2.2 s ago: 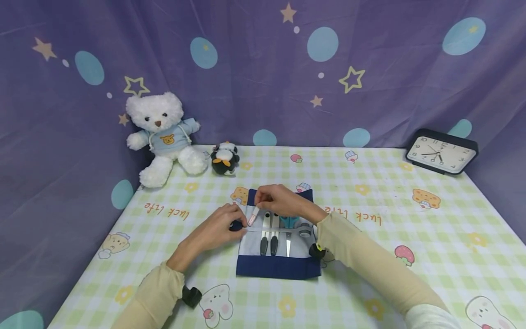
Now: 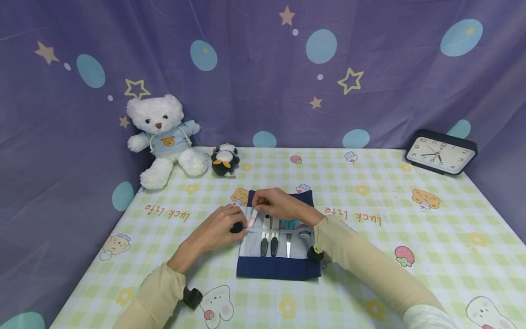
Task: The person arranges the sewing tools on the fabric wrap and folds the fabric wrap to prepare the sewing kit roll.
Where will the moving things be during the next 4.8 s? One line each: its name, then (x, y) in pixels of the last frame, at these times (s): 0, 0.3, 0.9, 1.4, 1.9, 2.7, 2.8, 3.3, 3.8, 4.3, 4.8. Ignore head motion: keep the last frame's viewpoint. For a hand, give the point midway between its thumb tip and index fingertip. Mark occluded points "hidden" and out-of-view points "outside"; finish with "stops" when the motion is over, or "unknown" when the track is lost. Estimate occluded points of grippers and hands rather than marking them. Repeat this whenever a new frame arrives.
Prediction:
small pink sewing tool: (252, 218) (253, 217) (252, 219) (252, 221) (251, 221) (251, 223) (251, 224) (250, 227) stops
right hand: (249, 209) (249, 208) (247, 210) (248, 211) (248, 211) (247, 212) (246, 214) (245, 216) (245, 217) stops

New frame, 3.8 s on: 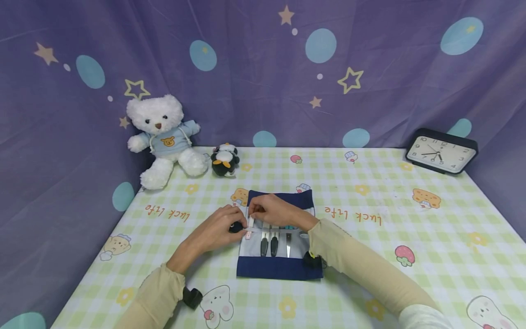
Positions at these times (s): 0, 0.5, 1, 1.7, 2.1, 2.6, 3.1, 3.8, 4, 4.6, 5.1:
left hand: (241, 230) (242, 230) (241, 230) (241, 230) (241, 230) (241, 231) (241, 231) (229, 223) (228, 241) (230, 274) (227, 271)
right hand: (245, 217) (244, 218) (245, 220) (244, 221) (244, 221) (243, 223) (245, 214) (274, 192) (289, 188) (301, 191) (304, 194)

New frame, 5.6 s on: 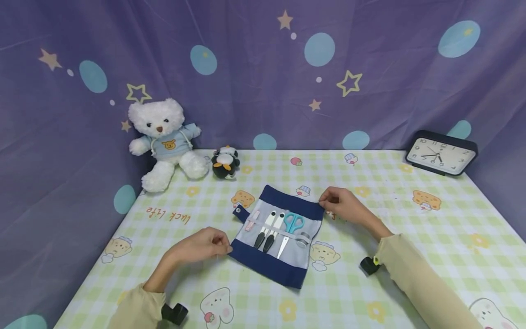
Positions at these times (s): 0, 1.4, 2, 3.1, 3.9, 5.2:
navy fabric tool wrap: (278, 235) (285, 228) (283, 229) (283, 229) (283, 229) (284, 223)
small pink sewing tool: (252, 220) (275, 202) (280, 202) stops
left hand: (222, 253) (236, 202) (240, 195) (239, 196) (251, 252) (246, 242)
right hand: (314, 204) (326, 246) (321, 257) (319, 258) (316, 260) (317, 246)

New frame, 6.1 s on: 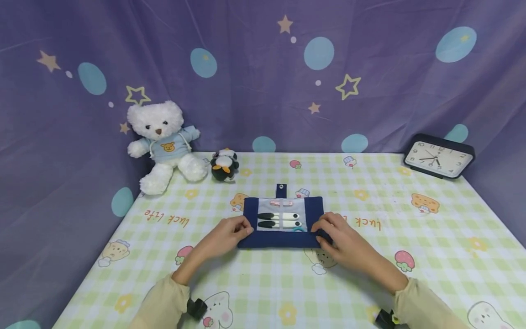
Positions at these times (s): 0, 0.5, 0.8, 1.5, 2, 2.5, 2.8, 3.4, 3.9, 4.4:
left hand: (246, 232) (247, 231) (252, 234) (252, 238) (250, 235) (249, 226) (248, 223) (245, 215) (245, 211) (242, 215)
right hand: (309, 235) (305, 241) (305, 240) (305, 236) (305, 232) (307, 224) (306, 220) (306, 215) (306, 212) (304, 207)

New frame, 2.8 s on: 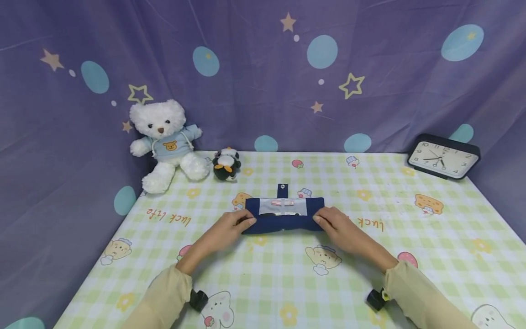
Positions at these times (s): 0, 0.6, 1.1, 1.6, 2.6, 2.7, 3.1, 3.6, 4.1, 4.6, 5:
left hand: (249, 223) (246, 215) (247, 210) (244, 214) (246, 209) (245, 211) (244, 210) (243, 212) (242, 212) (249, 207) (254, 212)
right hand: (308, 221) (308, 215) (308, 212) (306, 207) (303, 219) (302, 218) (303, 217) (302, 216) (302, 215) (302, 212) (302, 209)

